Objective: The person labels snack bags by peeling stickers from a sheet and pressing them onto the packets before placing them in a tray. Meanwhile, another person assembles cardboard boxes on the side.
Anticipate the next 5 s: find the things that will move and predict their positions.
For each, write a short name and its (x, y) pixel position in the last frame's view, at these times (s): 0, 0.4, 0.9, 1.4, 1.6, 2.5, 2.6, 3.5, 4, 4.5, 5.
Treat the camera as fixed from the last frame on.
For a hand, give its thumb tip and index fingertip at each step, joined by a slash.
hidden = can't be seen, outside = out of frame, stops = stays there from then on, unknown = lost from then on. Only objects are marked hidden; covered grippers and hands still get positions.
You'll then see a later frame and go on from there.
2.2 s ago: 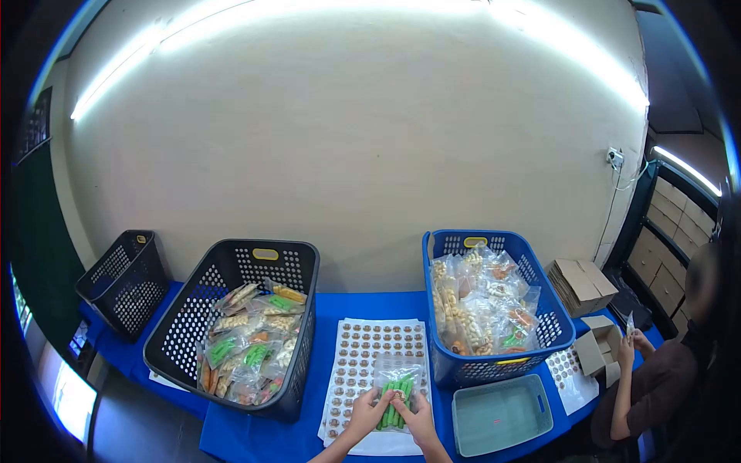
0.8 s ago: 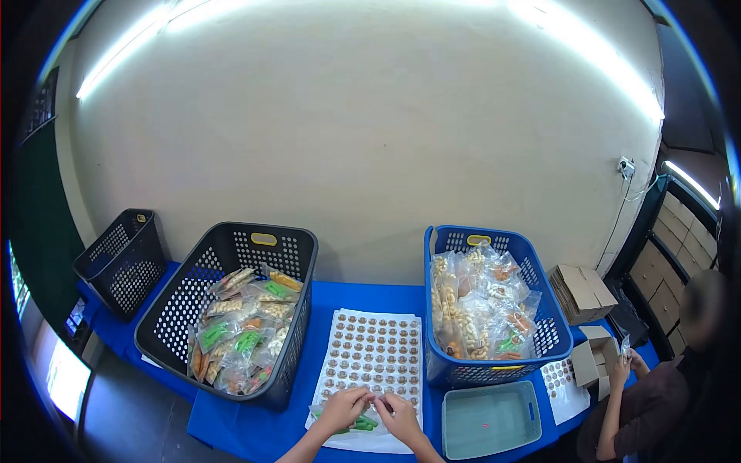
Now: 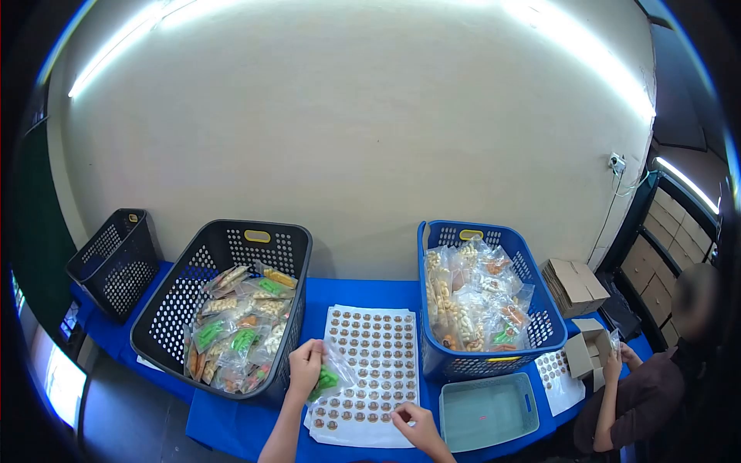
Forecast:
clear bag of green stick snacks: (328, 374) (360, 432) (365, 409) (326, 372) (324, 387) (370, 383) (376, 391) (576, 367) (490, 323) stops
left hand: (321, 342)/(327, 353) (375, 392)/(380, 389) (370, 387)/(366, 389) (307, 342)/(315, 353) (301, 339)/(311, 353) (375, 387)/(371, 375) (377, 398)/(374, 382) (325, 410)/(313, 387) (206, 427)/(202, 416) (199, 368)/(203, 362) (248, 313)/(253, 293)
right hand: (389, 416)/(395, 411) (382, 413)/(385, 411) (371, 404)/(376, 405) (394, 406)/(394, 411) (407, 404)/(402, 409) (385, 407)/(384, 398) (386, 411)/(384, 403) (533, 383)/(556, 378) (524, 367)/(533, 360) (467, 416)/(467, 409) (457, 421)/(477, 407)

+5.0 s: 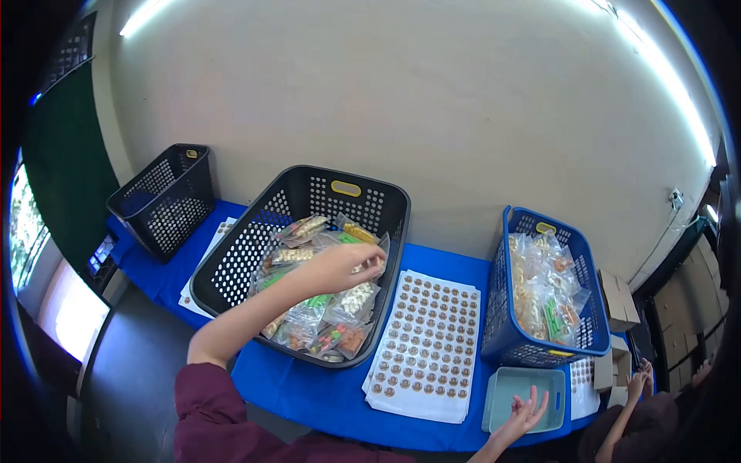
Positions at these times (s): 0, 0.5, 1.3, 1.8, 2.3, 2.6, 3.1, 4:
clear bag of white stick snacks: (357, 300) (359, 293) (399, 267) (462, 396) (461, 406) (471, 404) (522, 366) (320, 352)
left hand: (372, 277)/(378, 255) (330, 326)/(362, 304) (350, 264)/(369, 250) (419, 383)/(448, 368) (431, 389)/(449, 373) (441, 390)/(458, 375) (450, 396)/(448, 368) (308, 370)/(311, 351)
right hand: (531, 402)/(547, 392) (506, 435)/(520, 428) (524, 417)/(554, 410) (537, 392)/(563, 382) (538, 388)/(564, 376) (520, 399)/(556, 373) (525, 393)/(567, 374) (403, 407)/(417, 382)

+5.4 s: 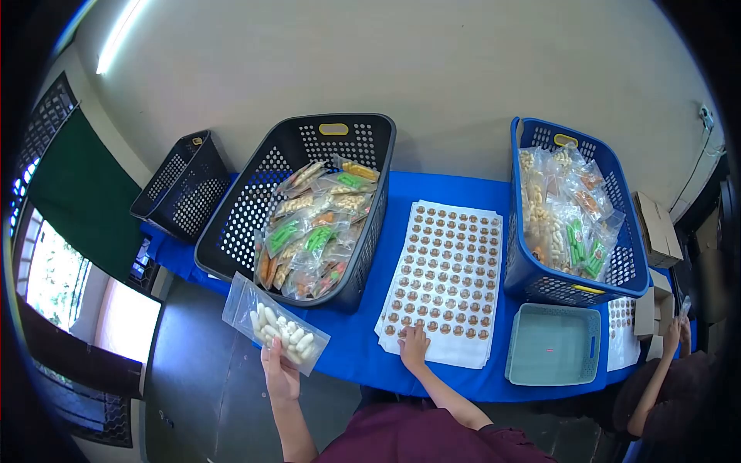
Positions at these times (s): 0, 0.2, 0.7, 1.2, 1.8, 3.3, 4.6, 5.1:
clear bag of white stick snacks: (276, 325) (278, 326) (359, 314) (443, 294) (470, 295) (475, 300) (454, 344) (421, 361)
round brown sticker: (419, 325) (418, 326) (489, 317) (542, 301) (486, 312) (473, 308) (451, 346) (423, 368)
left hand: (272, 339)/(275, 322) (275, 340)/(277, 324) (363, 331)/(360, 309) (442, 307)/(442, 286) (460, 302)/(463, 293) (467, 307)/(468, 292) (447, 350)/(454, 333) (411, 375)/(412, 359)
right hand: (400, 341)/(405, 332) (403, 341)/(405, 336) (497, 322)/(498, 317) (548, 327)/(556, 311) (499, 314)/(504, 296) (490, 302)/(510, 282) (457, 374)/(464, 343) (423, 382)/(431, 356)

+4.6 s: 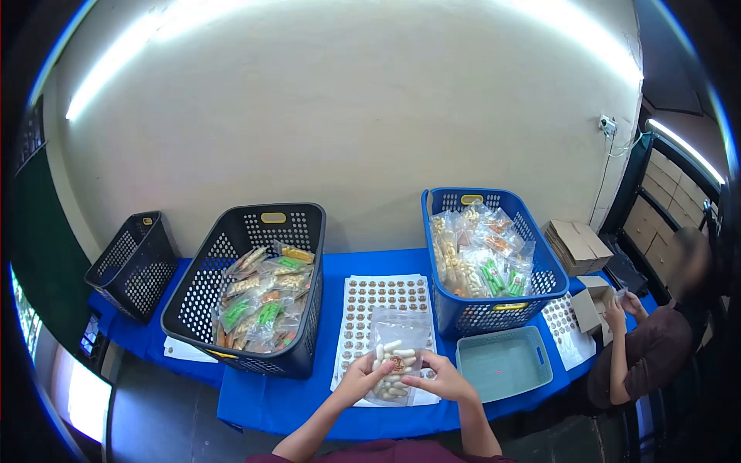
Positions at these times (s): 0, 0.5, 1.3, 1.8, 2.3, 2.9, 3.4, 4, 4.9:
clear bag of white stick snacks: (396, 359) (374, 381) (370, 423) (359, 438) (361, 428) (428, 395) (461, 370) (491, 356) (444, 364)
round brown sticker: (395, 363) (378, 388) (371, 427) (357, 443) (362, 434) (427, 402) (460, 375) (493, 360) (445, 370)
left hand: (392, 363)/(394, 353) (369, 394)/(368, 385) (366, 428)/(367, 419) (355, 442)/(357, 432) (359, 438)/(356, 422) (423, 405)/(423, 390) (453, 372)/(455, 370) (483, 349)/(477, 336) (426, 335)/(434, 340)
right hand: (405, 379)/(404, 357) (380, 394)/(381, 375) (373, 426)/(376, 420) (354, 452)/(363, 433) (367, 437)/(368, 425) (431, 401)/(431, 392) (469, 379)/(465, 368) (494, 357)/(491, 354) (443, 366)/(446, 364)

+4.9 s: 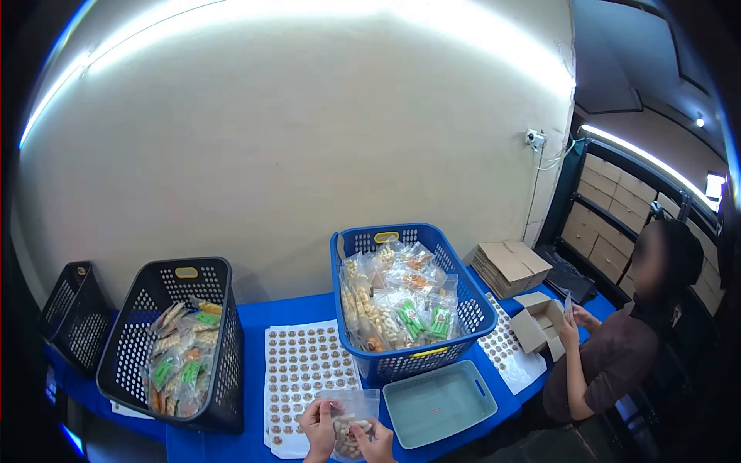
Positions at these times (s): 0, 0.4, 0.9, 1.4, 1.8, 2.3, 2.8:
clear bag of white stick snacks: (351, 426) (306, 428) (292, 447) (284, 442) (293, 439) (327, 423) (390, 419)
round brown sticker: (353, 432) (304, 436) hidden hidden hidden hidden hidden
left hand: (323, 401)/(335, 404) (276, 401)/(289, 407) (292, 434)/(293, 434) (282, 425)/(281, 429) (284, 410)/(286, 418) (317, 407)/(307, 394) (390, 409)/(390, 406)
right hand: (352, 428)/(357, 424) (301, 438)/(311, 430) (298, 441)/(307, 438) (285, 442)/(293, 444) (295, 453)/(306, 455) (338, 436)/(339, 438) (404, 406)/(413, 400)

